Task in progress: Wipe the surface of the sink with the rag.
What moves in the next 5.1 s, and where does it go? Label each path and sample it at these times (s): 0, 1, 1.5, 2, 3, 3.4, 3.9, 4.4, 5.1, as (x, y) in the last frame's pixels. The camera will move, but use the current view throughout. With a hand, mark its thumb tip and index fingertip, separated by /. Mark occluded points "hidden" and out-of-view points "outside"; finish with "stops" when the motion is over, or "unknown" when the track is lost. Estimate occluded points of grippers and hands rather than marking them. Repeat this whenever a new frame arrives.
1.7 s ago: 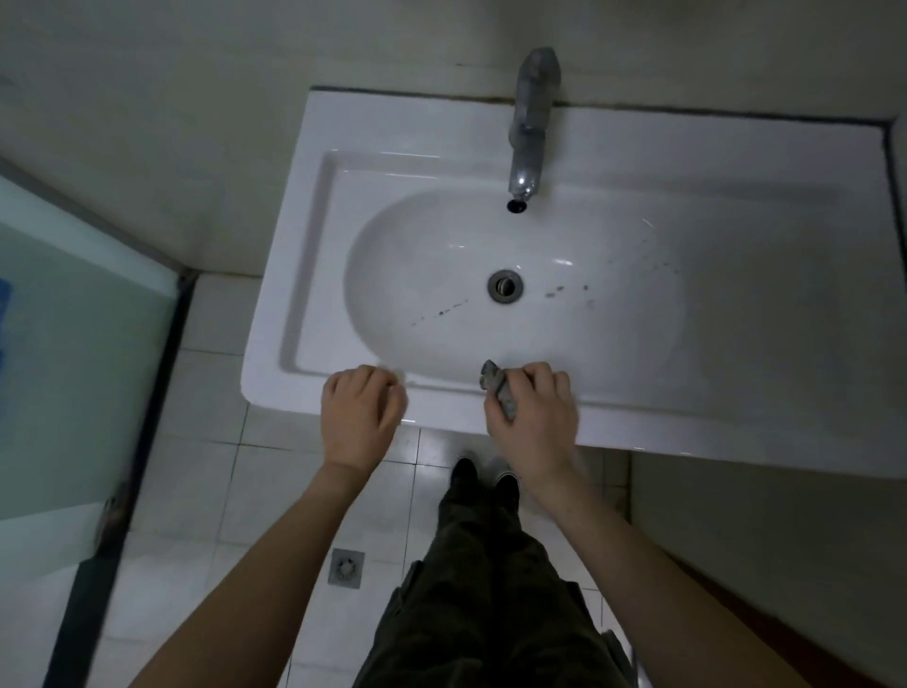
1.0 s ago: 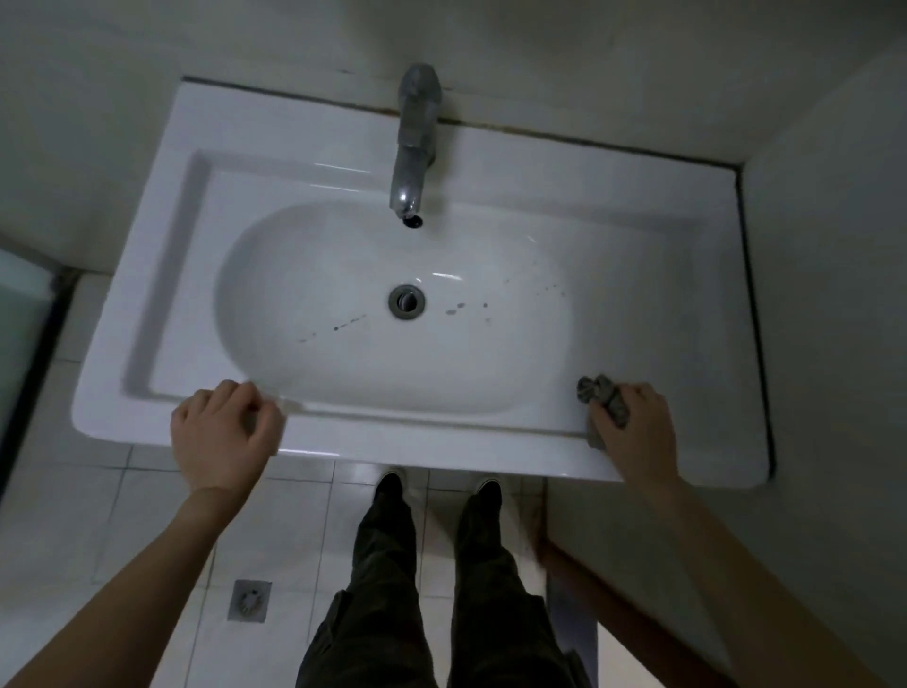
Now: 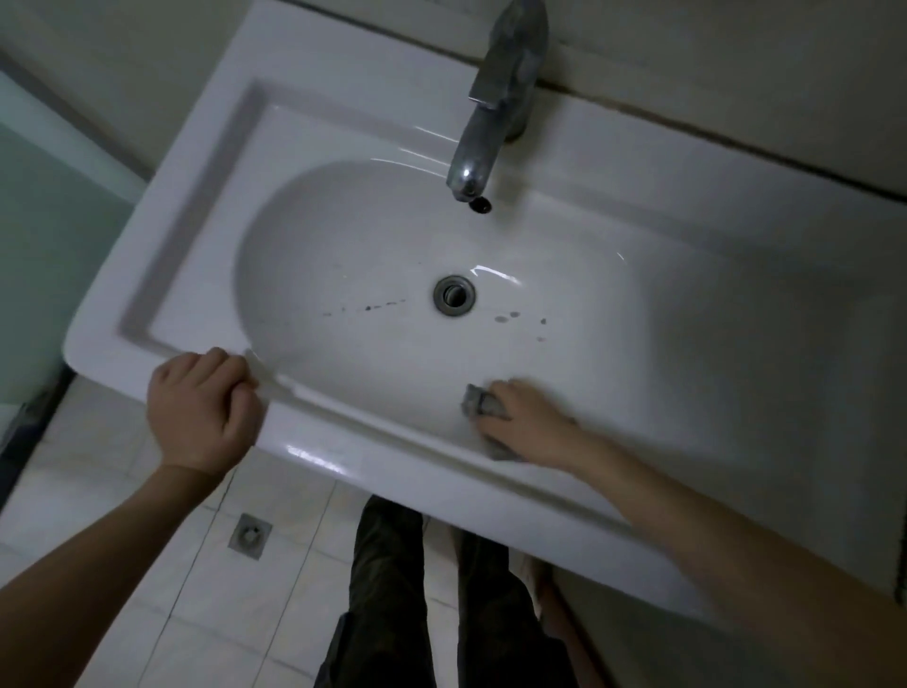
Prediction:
gray rag: (485, 416) (491, 352) (361, 382) (364, 375) (422, 370) (358, 252) (472, 391) (308, 364) (445, 225)
right hand: (481, 416)/(496, 416) (492, 361)/(506, 353) (355, 395)/(370, 396) (363, 383)/(371, 386) (426, 380)/(417, 368) (381, 283)/(362, 255) (477, 407)/(469, 394) (311, 377)/(310, 363) (443, 244)/(436, 245)

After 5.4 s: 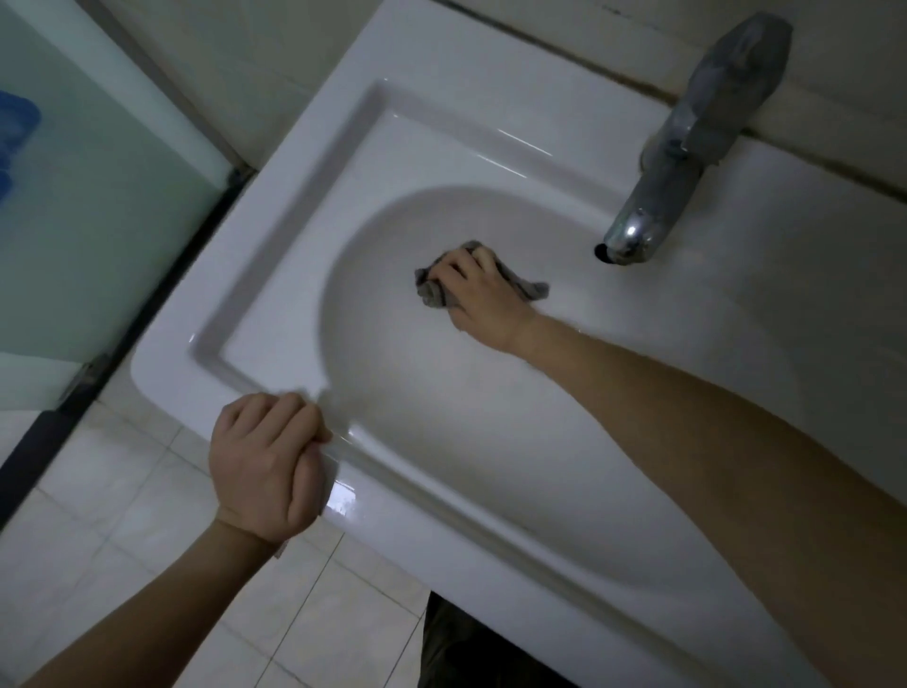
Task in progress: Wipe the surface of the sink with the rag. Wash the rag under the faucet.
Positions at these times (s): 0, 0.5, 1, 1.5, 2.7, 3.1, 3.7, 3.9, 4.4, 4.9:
gray rag: (461, 275) (499, 485) (540, 546) (495, 464) (830, 574) (725, 488) (579, 347) (559, 330) (554, 328) (554, 345)
chrome faucet lever: (733, 88) (733, 88) (733, 88) (733, 88) (733, 88) (733, 88) (752, 54) (747, 58) (741, 73) (741, 73)
left hand: (306, 435)/(314, 436) (307, 439)/(315, 437) (306, 441)/(312, 437) (308, 441)/(312, 439) (481, 426)/(479, 423) (732, 141)/(702, 177) (774, 61)/(774, 72) (799, 37)/(771, 82) (524, 251)/(531, 269) (560, 289)/(569, 326)
right hand: (460, 302)/(441, 276) (498, 502)/(492, 484) (537, 560)/(515, 544) (491, 479)/(493, 471) (828, 531)/(821, 528) (729, 450)/(722, 438) (597, 314)/(596, 305) (576, 293)/(578, 292) (573, 310)/(569, 302) (582, 283)/(571, 305)

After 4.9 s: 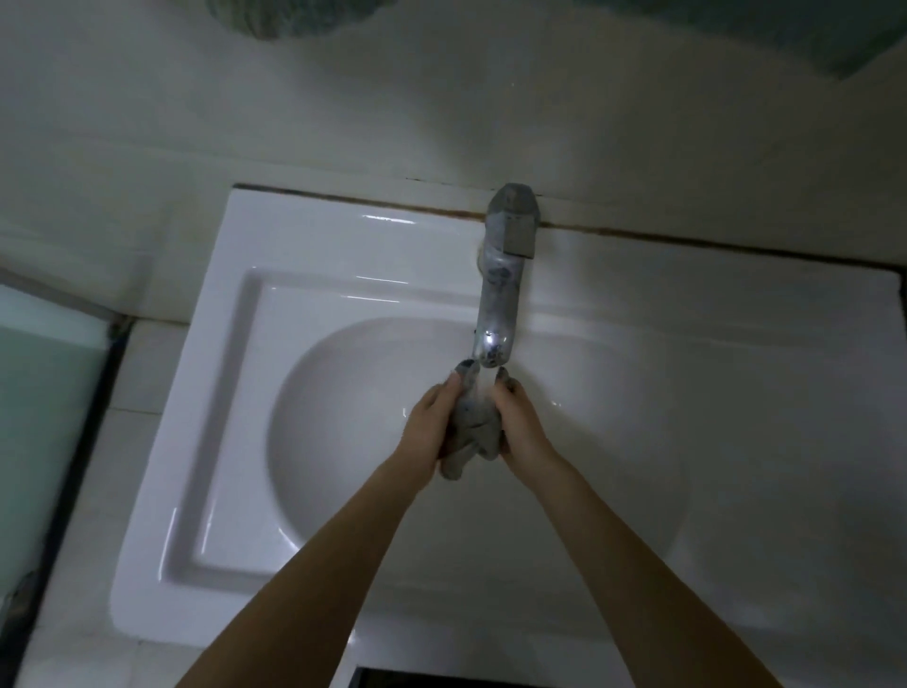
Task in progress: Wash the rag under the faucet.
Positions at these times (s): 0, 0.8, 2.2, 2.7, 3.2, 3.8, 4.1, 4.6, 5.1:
gray rag: (473, 423) (498, 425) (461, 439) (460, 451) (472, 451) (518, 420) (432, 414) (515, 426) (448, 423)
left hand: (461, 378)/(479, 399) (468, 388)/(480, 395) (456, 391)/(472, 402) (464, 395)/(479, 406) (480, 383)/(489, 403) (482, 371)/(503, 381) (401, 370)/(427, 376) (480, 382)/(499, 390) (413, 380)/(430, 394)
right hand: (474, 374)/(474, 383) (527, 388)/(497, 396) (478, 409)/(476, 429) (467, 397)/(468, 411) (484, 376)/(480, 387) (574, 391)/(567, 400) (496, 382)/(486, 386) (570, 393)/(560, 405) (501, 384)/(498, 399)

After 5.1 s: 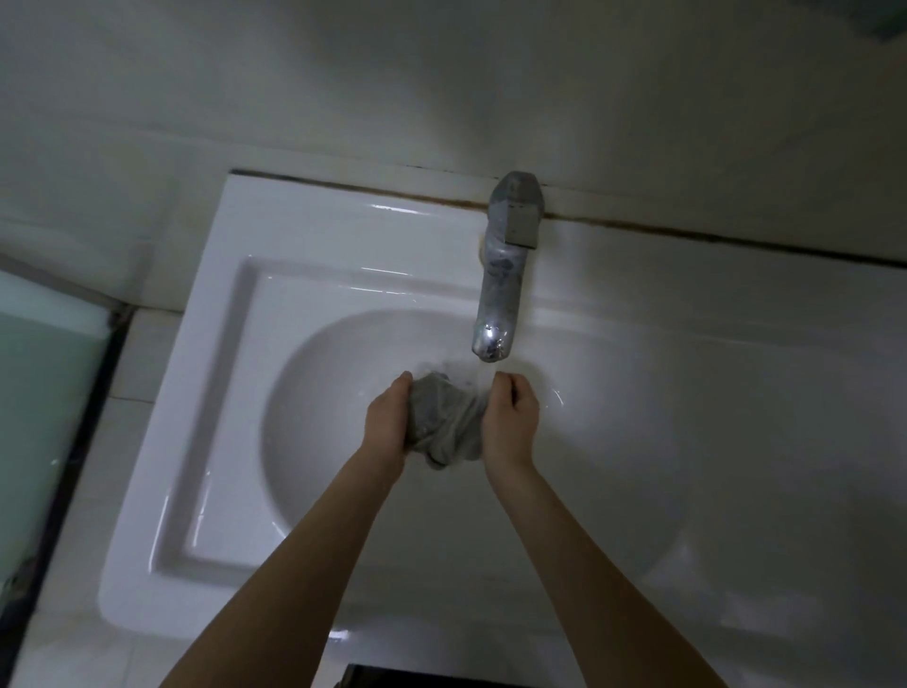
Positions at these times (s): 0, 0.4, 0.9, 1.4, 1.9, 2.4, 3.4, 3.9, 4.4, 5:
gray rag: (446, 418) (486, 429) (515, 434) (504, 452) (486, 422) (465, 425) (485, 467) (491, 509) (511, 468) (538, 515)
chrome faucet lever: (519, 210) (519, 210) (518, 215) (513, 227) stops
left hand: (412, 374)/(429, 388) (452, 306)/(443, 253) (517, 309)/(534, 252) (461, 407)/(508, 422) (517, 401)/(512, 429) (489, 430)/(483, 450) (471, 379)/(461, 431) (477, 442)/(467, 471) (506, 395)/(505, 385) (484, 547)/(508, 463)
right hand: (501, 380)/(498, 395) (519, 377)/(507, 392) (560, 380)/(546, 397) (557, 394)/(543, 421) (522, 404)/(519, 435) (509, 417)/(497, 448) (556, 404)/(520, 455) (534, 458)/(516, 493) (560, 444)/(559, 471) (653, 493)/(652, 524)

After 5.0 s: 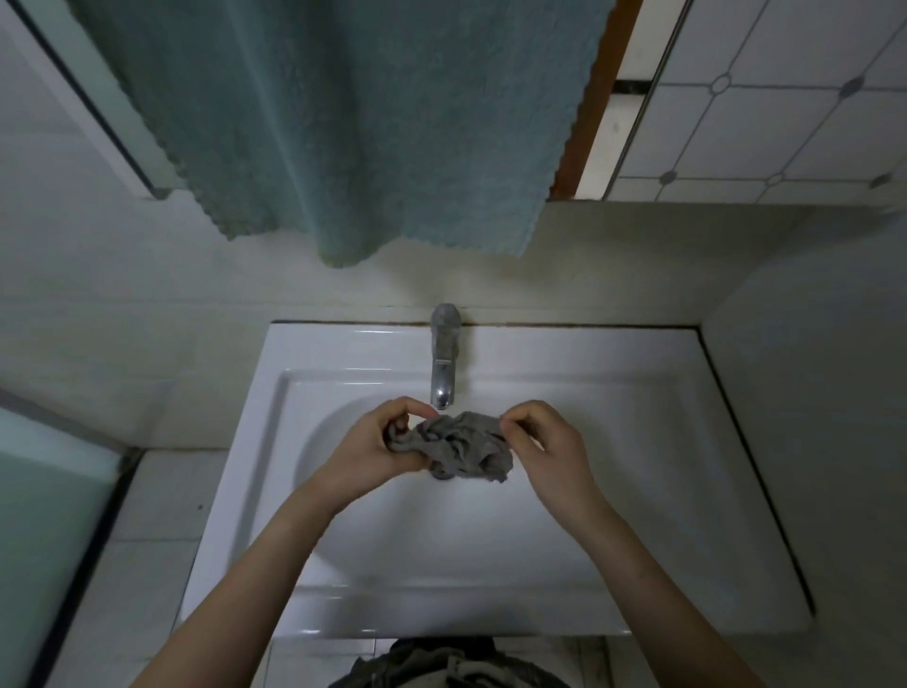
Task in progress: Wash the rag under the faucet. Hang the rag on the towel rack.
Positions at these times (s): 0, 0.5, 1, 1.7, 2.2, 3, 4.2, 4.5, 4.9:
gray rag: (456, 444) (476, 448) (466, 458) (423, 508) outside outside outside outside outside
left hand: (433, 463)/(439, 421) (444, 444)/(455, 441) (452, 431)/(445, 436) (314, 504)/(330, 495) outside outside outside outside outside
right hand: (507, 427)/(504, 436) (502, 402)/(499, 411) (537, 390)/(535, 402) (408, 441)/(413, 442) outside outside outside outside outside

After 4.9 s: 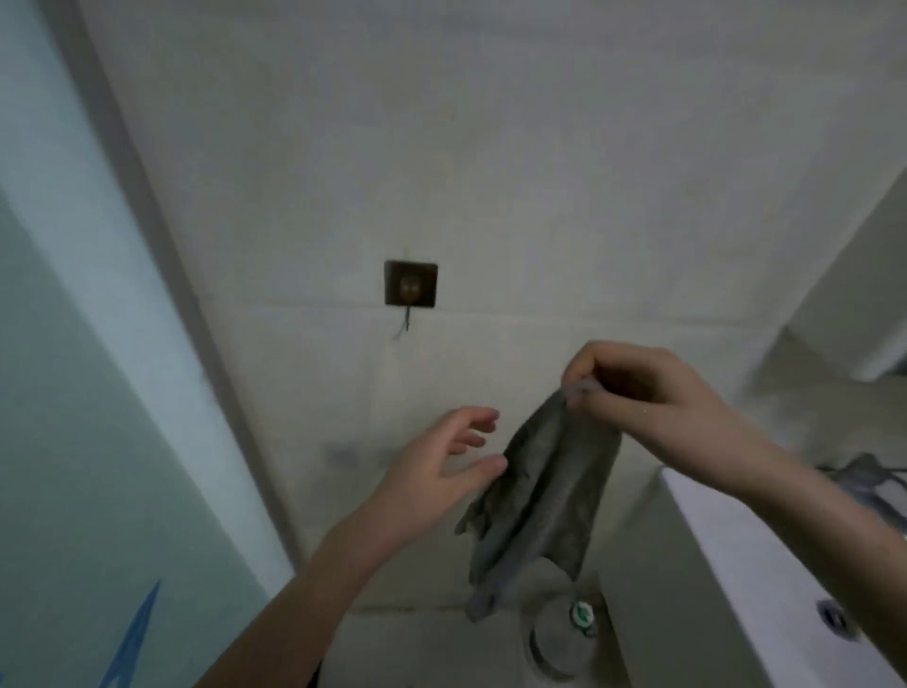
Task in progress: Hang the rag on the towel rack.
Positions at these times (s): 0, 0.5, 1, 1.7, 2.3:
gray rag: (541, 492) (751, 97) outside outside outside
left hand: (504, 457)/(500, 420) outside outside outside outside
right hand: (575, 398)/(574, 407) outside outside outside outside

